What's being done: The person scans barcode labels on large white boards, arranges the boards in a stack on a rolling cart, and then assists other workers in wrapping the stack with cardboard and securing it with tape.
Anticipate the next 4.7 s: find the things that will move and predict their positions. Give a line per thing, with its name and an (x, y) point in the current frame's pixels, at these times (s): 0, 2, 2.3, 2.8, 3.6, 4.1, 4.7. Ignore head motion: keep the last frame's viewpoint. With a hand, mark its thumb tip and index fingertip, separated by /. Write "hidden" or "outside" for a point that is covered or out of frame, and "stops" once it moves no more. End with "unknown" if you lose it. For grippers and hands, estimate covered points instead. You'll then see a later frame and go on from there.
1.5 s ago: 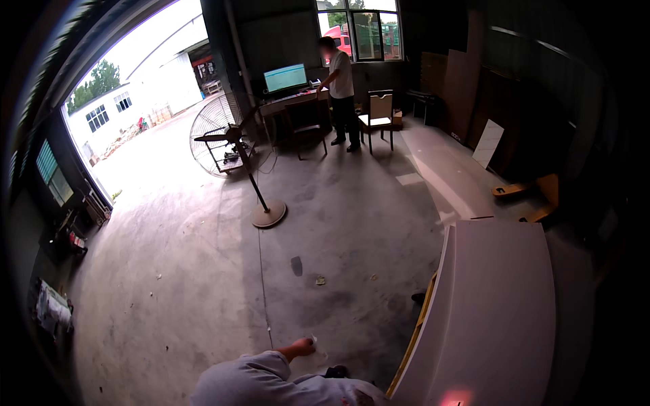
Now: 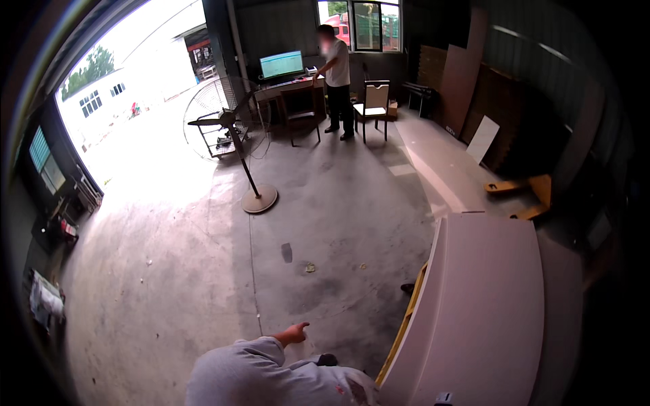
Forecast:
left hand: (303, 337)/(307, 328) (294, 339)/(296, 338) (287, 339)/(291, 336) stops
right hand: outside outside/(461, 403) outside outside stops

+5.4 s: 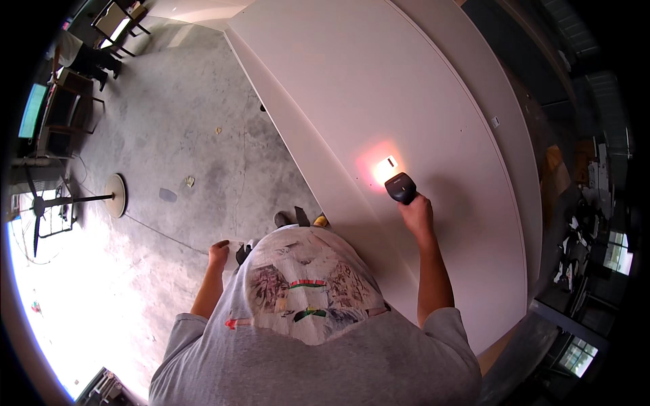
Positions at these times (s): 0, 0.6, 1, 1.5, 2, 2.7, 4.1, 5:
black barcode scanner: (401, 188) (400, 187) (403, 188) (404, 185) (417, 182) hidden hidden hidden
white printed paper slip: (240, 243) (239, 242) (242, 241) (230, 216) (217, 185) (376, 113) hidden (371, 110)
left hand: (227, 249)/(228, 241) (225, 247)/(227, 239) (232, 244)/(234, 238) (237, 243)/(237, 239) (231, 190)/(225, 176) (358, 138)/(364, 117) unknown
right hand: (401, 201)/(406, 198) (400, 201)/(405, 198) (406, 200)/(412, 200) (411, 199)/(412, 196) (412, 194)/(414, 192) (454, 210)/(456, 209) (458, 188)/(461, 186) (458, 186)/(460, 184)

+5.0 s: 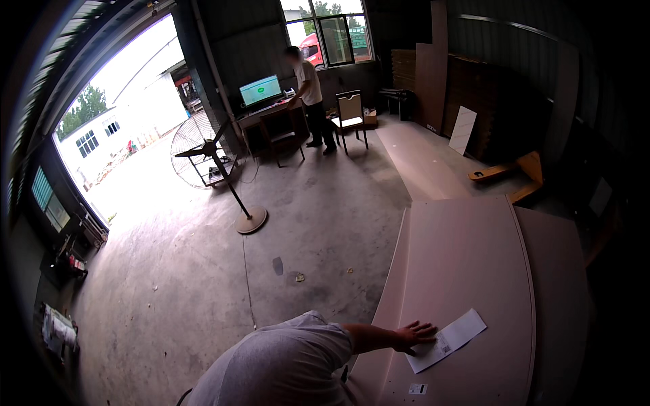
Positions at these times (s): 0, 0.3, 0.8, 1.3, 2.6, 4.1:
black barcode scanner: hidden hidden hidden hidden outside (350, 378)
white printed paper slip: (447, 341) (447, 341) (447, 341) (448, 339) (437, 345) (373, 343)
right hand: outside outside outside outside outside (365, 381)/(374, 367)

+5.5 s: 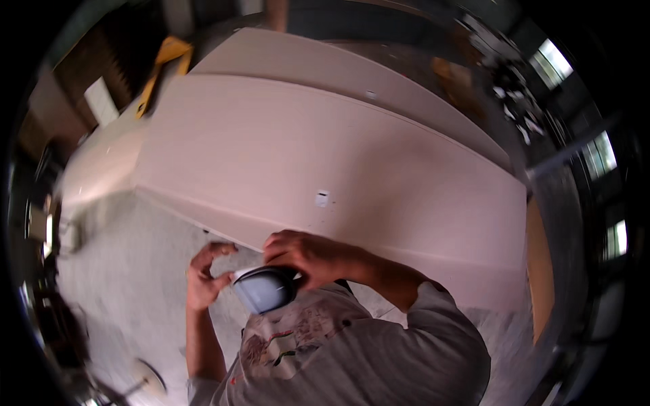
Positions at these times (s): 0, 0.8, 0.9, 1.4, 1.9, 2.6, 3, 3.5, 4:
black barcode scanner: (264, 289) (313, 276) (309, 275) (322, 254) (319, 271) (323, 250) (338, 241) (351, 226) (379, 226)
white printed paper slip: (247, 267) (298, 255) (294, 254) (245, 235) (288, 242) (298, 229) (307, 223) (325, 212) (364, 196)
left hand: (236, 271)/(234, 260) (295, 259)/(297, 253) (291, 260)/(292, 253) (231, 231)/(230, 231) (277, 242)/(278, 238) (272, 252)/(275, 227) (285, 252)/(292, 215) (299, 222)/(315, 205) (349, 201)/(348, 182)
right hand: (293, 288)/(272, 271) (330, 274)/(321, 257) (326, 273)/(315, 257) (335, 254)/(329, 239) (326, 269)/(310, 253) (329, 264)/(316, 245) (340, 258)/(328, 234) (357, 239)/(343, 229) (383, 240)/(376, 227)

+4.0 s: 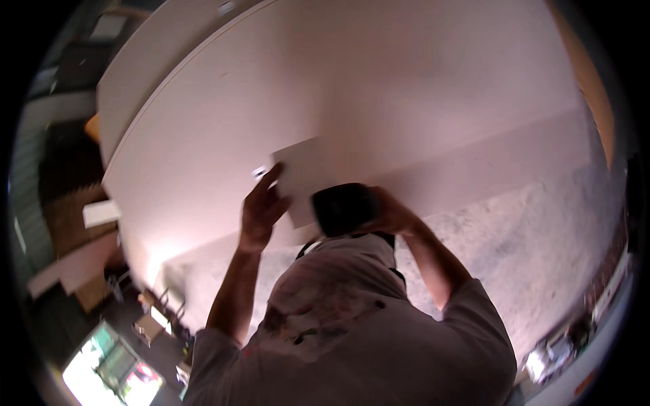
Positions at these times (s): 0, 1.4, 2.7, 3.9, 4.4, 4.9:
black barcode scanner: (343, 208) (302, 314) (296, 314) (394, 154) (383, 154) (407, 191)
white printed paper slip: (303, 179) (259, 301) (223, 288) (399, 136) (392, 138) (414, 175)
large white board: (274, 112) (274, 112) (274, 112) (344, 80) (341, 79) (352, 113)
left hand: (289, 200)/(278, 167) (233, 307)/(232, 290) (210, 312)/(228, 300) (277, 14)/(262, 7) (279, 7)/(260, 19) (289, 36)/(276, 45)
right hand: (353, 231)/(342, 209) (301, 311)/(287, 304) (306, 311)/(282, 308) (388, 169)/(387, 168) (377, 170)/(384, 163) (398, 204)/(401, 201)

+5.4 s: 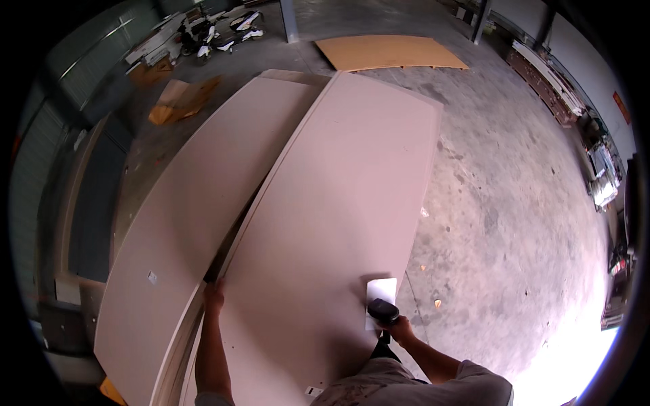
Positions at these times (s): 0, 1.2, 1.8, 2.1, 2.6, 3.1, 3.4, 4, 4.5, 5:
black barcode scanner: (383, 311) (399, 312) (402, 285) (402, 283) (400, 287) (400, 284) (334, 325) outside (293, 400) (284, 402)
white printed paper slip: (381, 294) (397, 299) (394, 278) (394, 278) (396, 278) (396, 272) (333, 334) outside (279, 397) (274, 398)
large white board: (305, 289) (290, 333) (276, 355) (274, 359) (291, 341) (278, 372) (269, 395) outside outside outside
left hand: (224, 278)/(218, 281) (257, 356)/(235, 349) outside outside outside outside outside outside outside outside
right hand: (380, 323)/(383, 322) (397, 324)/(397, 321) (400, 294)/(397, 291) (399, 293)/(396, 291) (397, 299)/(400, 296) (397, 297)/(390, 291) (348, 338)/(341, 329) outside outside/(301, 400) outside/(291, 401)

